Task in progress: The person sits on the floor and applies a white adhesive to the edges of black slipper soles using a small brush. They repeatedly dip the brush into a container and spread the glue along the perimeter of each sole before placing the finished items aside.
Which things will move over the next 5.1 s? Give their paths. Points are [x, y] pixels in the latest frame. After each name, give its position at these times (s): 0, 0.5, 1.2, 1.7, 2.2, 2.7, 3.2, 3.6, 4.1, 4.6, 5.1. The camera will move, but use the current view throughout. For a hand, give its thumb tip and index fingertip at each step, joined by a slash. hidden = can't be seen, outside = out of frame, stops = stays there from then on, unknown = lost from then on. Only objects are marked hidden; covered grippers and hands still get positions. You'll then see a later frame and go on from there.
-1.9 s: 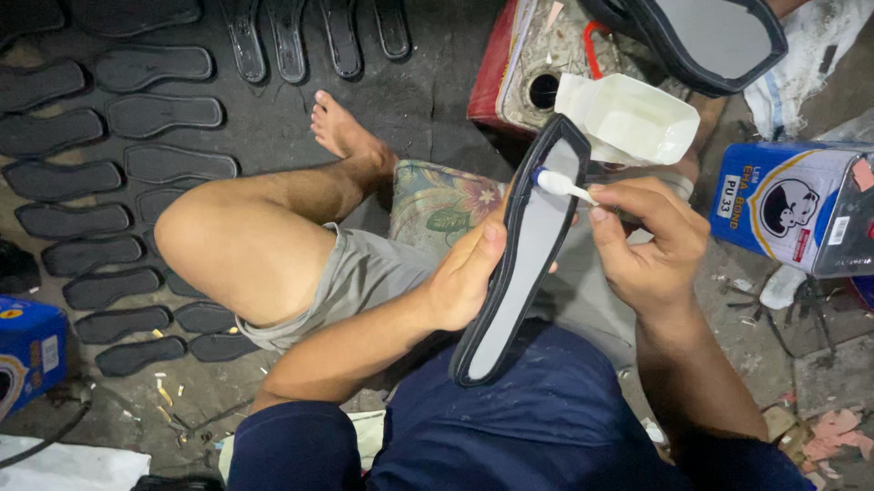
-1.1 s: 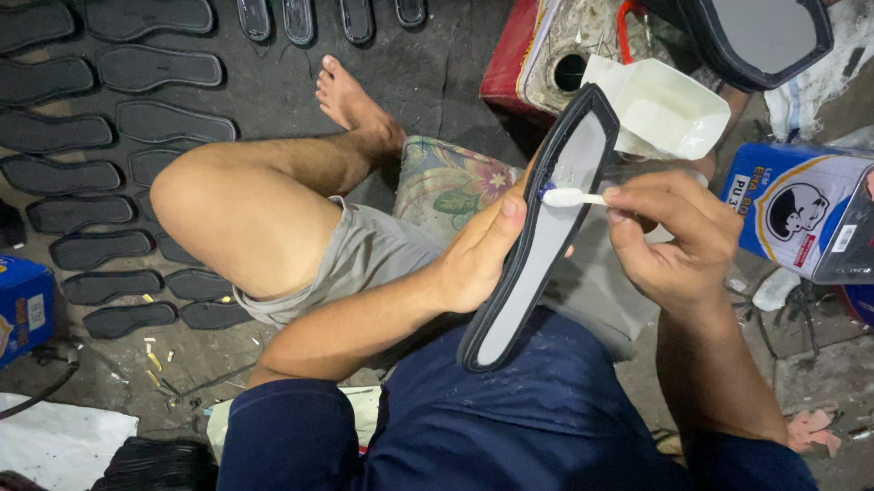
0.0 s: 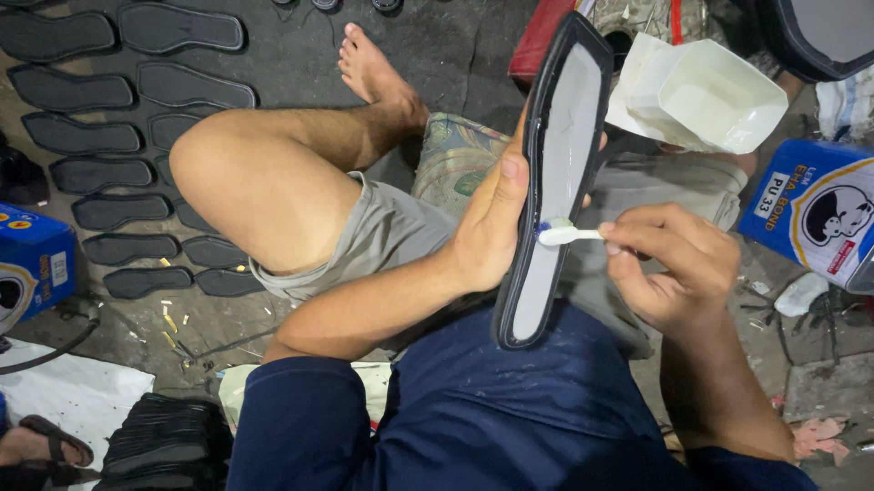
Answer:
white toothbrush with blue bristles: [599, 233] [589, 260] [775, 128] [605, 200] [600, 205] [591, 227] [587, 235] [608, 247] [832, 122] [788, 133] [637, 170]
black-rimmed grey slipper sole: [554, 184] [549, 165] [529, 87] [563, 111] [567, 119] [564, 125] [565, 131] [567, 143] [606, 162] [585, 129] [587, 170]
left hand: [511, 160]/[548, 102] [493, 139]/[557, 105] [484, 92]/[554, 74] [515, 143]/[543, 85] [524, 153]/[542, 95] [523, 146]/[540, 95] [528, 147]/[553, 105] [523, 135]/[565, 95] [495, 112]/[599, 119] [526, 203]/[473, 66] [549, 232]/[535, 145]
right hand: [614, 239]/[612, 228] [604, 265]/[605, 256] [782, 130]/[786, 122] [618, 212]/[621, 195] [606, 208]/[612, 196] [595, 224]/[599, 215] [592, 230]/[593, 222] [619, 247]/[619, 228] [753, 124]/[766, 66] [726, 144]/[763, 98] [640, 181]/[648, 157]

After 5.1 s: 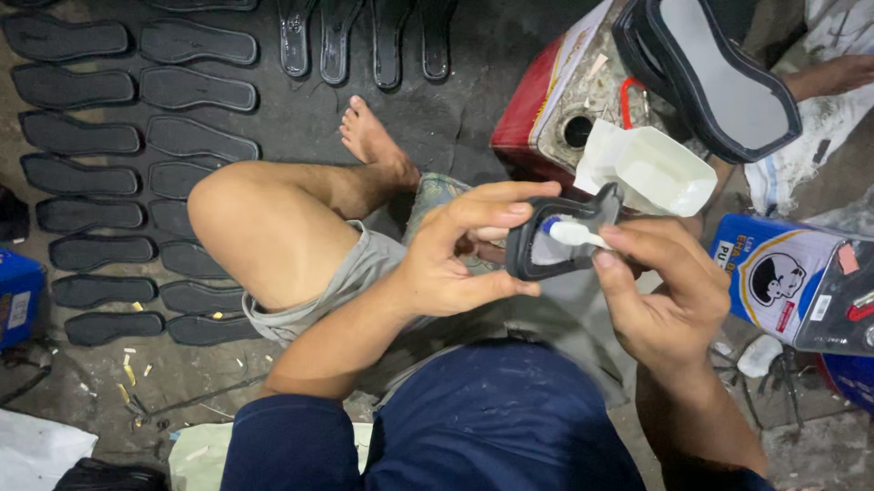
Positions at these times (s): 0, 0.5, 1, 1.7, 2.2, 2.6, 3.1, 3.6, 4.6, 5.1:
white toothbrush with blue bristles: [601, 241] [591, 247] [586, 240] [556, 181] [537, 201] [528, 222] [582, 246] [720, 181] [580, 205] [560, 228]
black-rimmed grey slipper sole: [563, 237] [549, 246] [552, 261] [493, 261] [487, 254] [485, 246] [488, 256] [570, 247] [544, 185] [536, 179]
left hand: [530, 286]/[524, 214] [524, 292]/[518, 210] [516, 283]/[524, 182] [467, 176]/[519, 150] [454, 165]/[513, 164] [443, 156]/[504, 153] [454, 166]/[494, 151] [549, 217]/[580, 205] [508, 188]/[540, 145] [501, 182]/[528, 144]
right hand: [603, 251]/[610, 232] [592, 252]/[599, 232] [592, 245]/[596, 226] [570, 188]/[568, 176] [548, 205]/[542, 189] [539, 225]/[531, 208] [589, 252]/[585, 233] [722, 187]/[721, 180] [585, 212]/[588, 199] [566, 233]/[566, 222]

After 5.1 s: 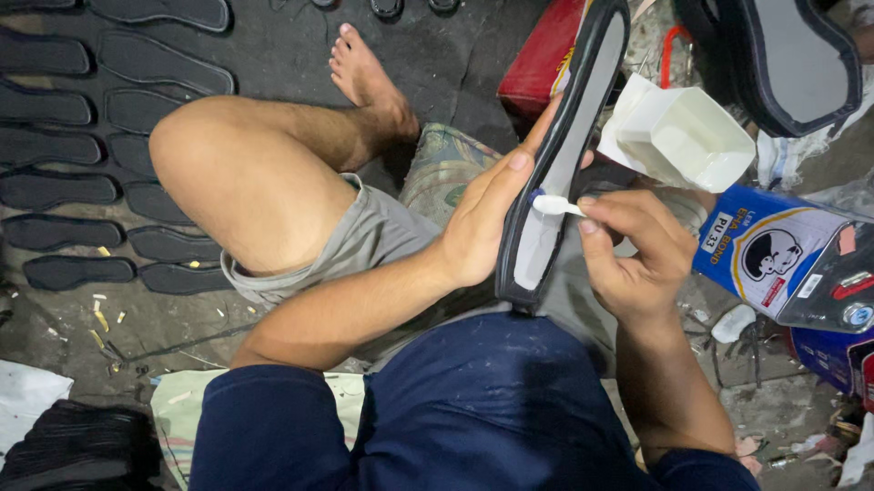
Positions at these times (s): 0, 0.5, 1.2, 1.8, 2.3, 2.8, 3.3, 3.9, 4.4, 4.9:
white toothbrush with blue bristles: [582, 211] [564, 232] [553, 258] [560, 255] [783, 235] [768, 248] [751, 247] [620, 217] [614, 229] [611, 223]
black-rimmed grey slipper sole: [564, 154] [552, 154] [538, 150] [542, 159] [565, 231] [594, 168] [612, 195] [611, 203] [594, 197] [586, 201]
left hand: [525, 155]/[559, 111] [515, 148]/[547, 105] [501, 137]/[535, 99] [510, 140]/[547, 107] [531, 172]/[604, 182] [420, 95]/[518, 93] [515, 258]/[538, 109] [532, 272]/[558, 151] [528, 262]/[549, 141] [526, 255]/[557, 131]
right hand: [587, 216]/[590, 205] [570, 234]/[573, 226] [562, 258]/[563, 250] [572, 258]/[565, 244] [677, 260]/[725, 179] [675, 245]/[788, 164] [716, 275]/[811, 229] [622, 224]/[636, 206] stops

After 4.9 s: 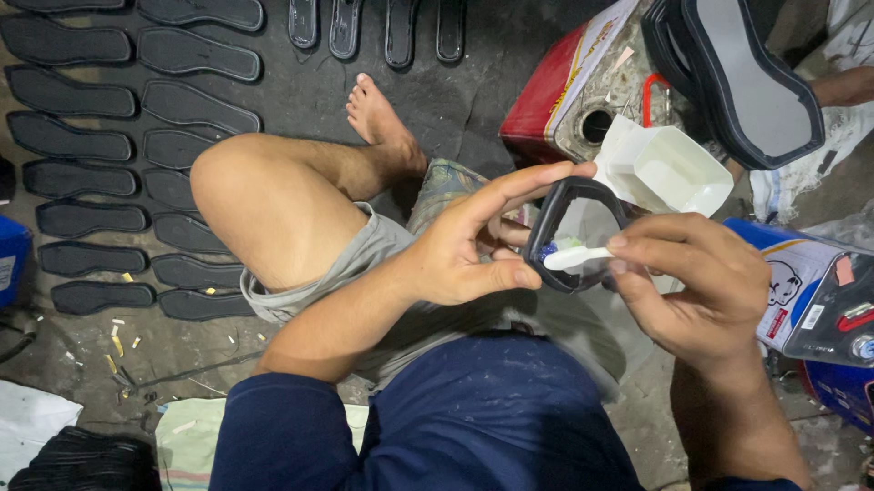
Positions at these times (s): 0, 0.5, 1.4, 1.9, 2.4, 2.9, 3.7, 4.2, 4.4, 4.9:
white toothbrush with blue bristles: [608, 252] [614, 253] [639, 239] [830, 298] [741, 325] [741, 324] [742, 321] [720, 337] [701, 265] [712, 306]
black-rimmed grey slipper sole: [580, 235] [580, 254] [566, 277] [532, 264] [477, 2] outside outside hidden hidden hidden
black-rimmed grey slipper sole: [748, 71] [748, 71] [748, 71] [748, 71] [748, 71] [748, 71] [726, 153] [514, 133] [499, 171] [513, 204]
left hand: [530, 282]/[555, 171] [534, 282]/[567, 180] [496, 239]/[553, 170] [477, 205]/[540, 226] outside outside [666, 143]/[741, 97] [586, 280]/[611, 232] [526, 265]/[540, 204] [491, 186]/[544, 217]
right hand: [614, 258]/[625, 240] [622, 258]/[632, 241] [634, 244]/[638, 224] [799, 295]/[815, 287] [728, 308]/[721, 318] [754, 295]/[752, 304] [727, 310]/[733, 317] [714, 323]/[724, 319] [693, 271]/[696, 254] [722, 309]/[716, 290]

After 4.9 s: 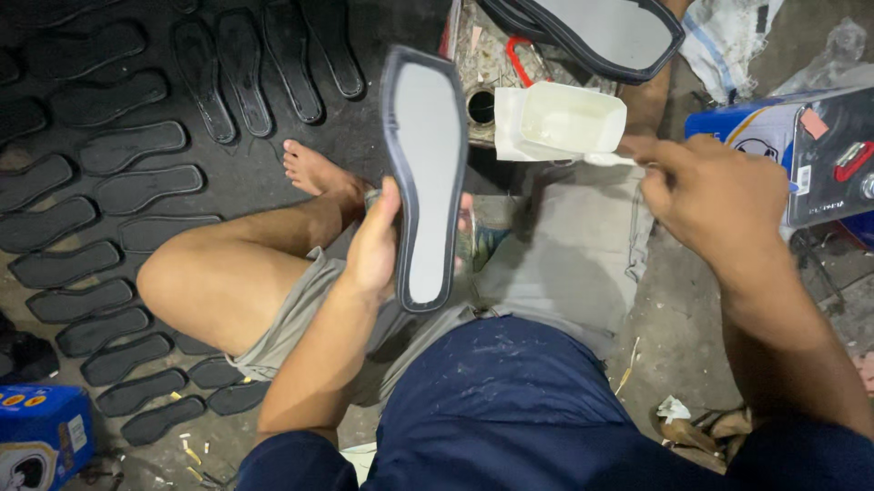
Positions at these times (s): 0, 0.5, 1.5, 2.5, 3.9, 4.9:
white toothbrush with blue bristles: [642, 164] [562, 167] [527, 176] [524, 168] [511, 190] [501, 226]
black-rimmed grey slipper sole: [426, 181] [482, 222] [479, 220] [474, 215] [470, 207] [446, 191]
left hand: [383, 178]/[452, 177] [451, 236]/[479, 180] [446, 240]/[478, 189] [442, 240]/[472, 185] [438, 234]/[475, 191] [419, 219]/[429, 163]
right hand: [650, 161]/[637, 148] [569, 181]/[573, 163] [537, 177]/[535, 168] [536, 167]/[534, 158] [525, 191]/[516, 182] [511, 223]/[505, 215]

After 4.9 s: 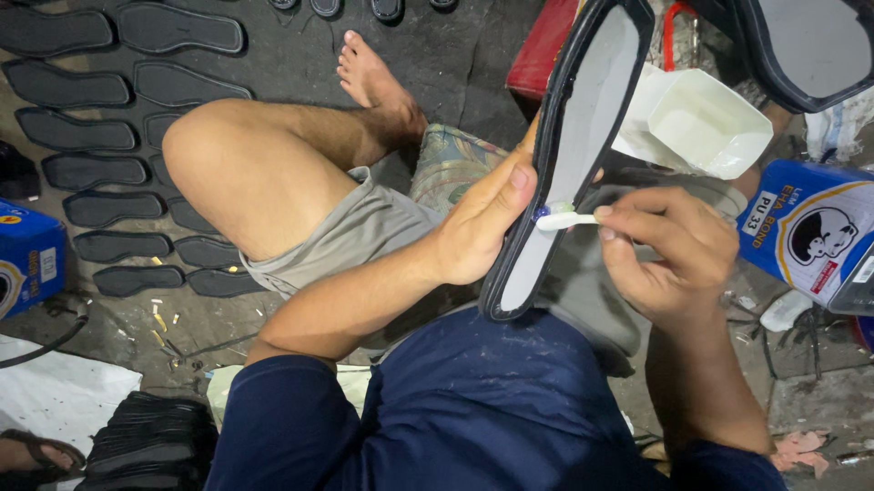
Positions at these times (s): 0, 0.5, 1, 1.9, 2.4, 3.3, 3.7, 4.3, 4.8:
white toothbrush with blue bristles: [595, 218] [750, 150] [768, 204] [599, 210] [577, 233] [574, 230] [577, 238] outside [863, 150]
black-rimmed grey slipper sole: [574, 157] [551, 117] [560, 85] [580, 112] [569, 114] [567, 153] [572, 158] [619, 198] [622, 160]
left hand: [525, 175]/[553, 112] [512, 110]/[551, 97] [506, 115]/[550, 87] [523, 163]/[563, 114] [514, 152]/[560, 120] [519, 153]/[578, 187] [523, 152]/[586, 189] [541, 171]/[594, 204] [489, 111]/[589, 117]
right hand: [606, 220]/[608, 210] [761, 173]/[762, 156] [781, 209]/[781, 200] [608, 215]/[611, 208] [585, 229]/[584, 222] [586, 231]/[580, 220] [590, 238]/[578, 221] [809, 170]/[837, 100] [762, 156]/[783, 96]

